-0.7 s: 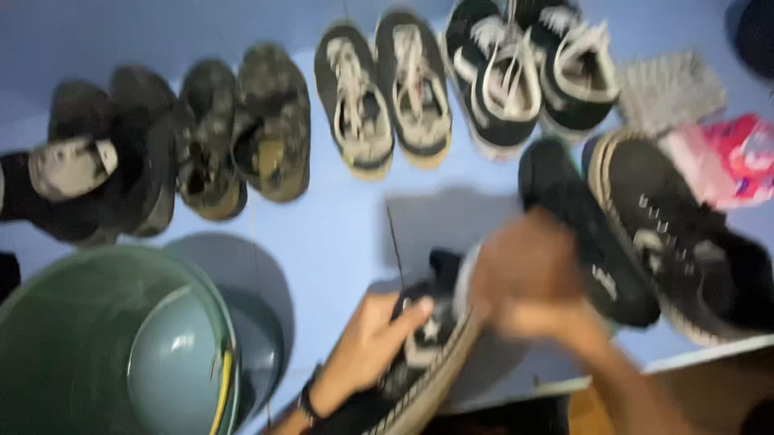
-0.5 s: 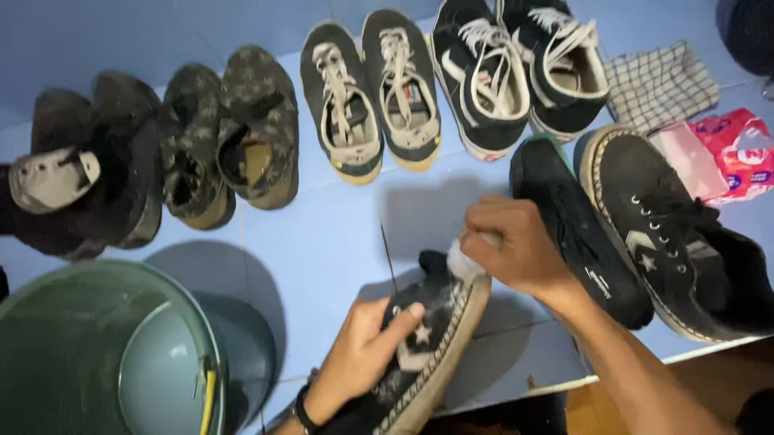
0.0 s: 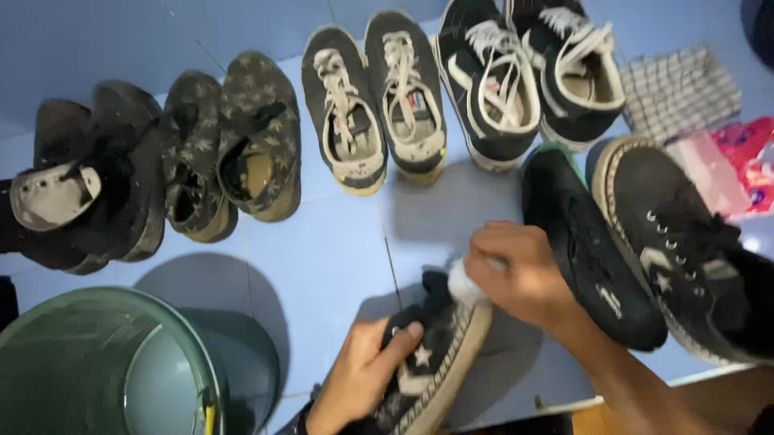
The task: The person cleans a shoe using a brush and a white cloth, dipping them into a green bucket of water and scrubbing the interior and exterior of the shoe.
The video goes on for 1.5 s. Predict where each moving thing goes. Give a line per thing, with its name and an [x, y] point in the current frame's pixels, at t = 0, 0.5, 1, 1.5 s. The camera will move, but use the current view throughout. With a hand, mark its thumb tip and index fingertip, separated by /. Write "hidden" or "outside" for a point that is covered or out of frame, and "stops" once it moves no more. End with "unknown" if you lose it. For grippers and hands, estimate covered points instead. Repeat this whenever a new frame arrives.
black sneaker with white star logo: [423, 365] [429, 368] [427, 375] [428, 394]
small white cloth: [466, 282] [468, 293] [455, 313] [458, 333]
left hand: [421, 331]/[397, 360] [431, 340]/[393, 365] [430, 350]/[425, 362] [428, 361]/[400, 384]
right hand: [471, 283]/[485, 294] [474, 292]/[496, 308] [464, 327]/[495, 339] [460, 315]/[478, 324]

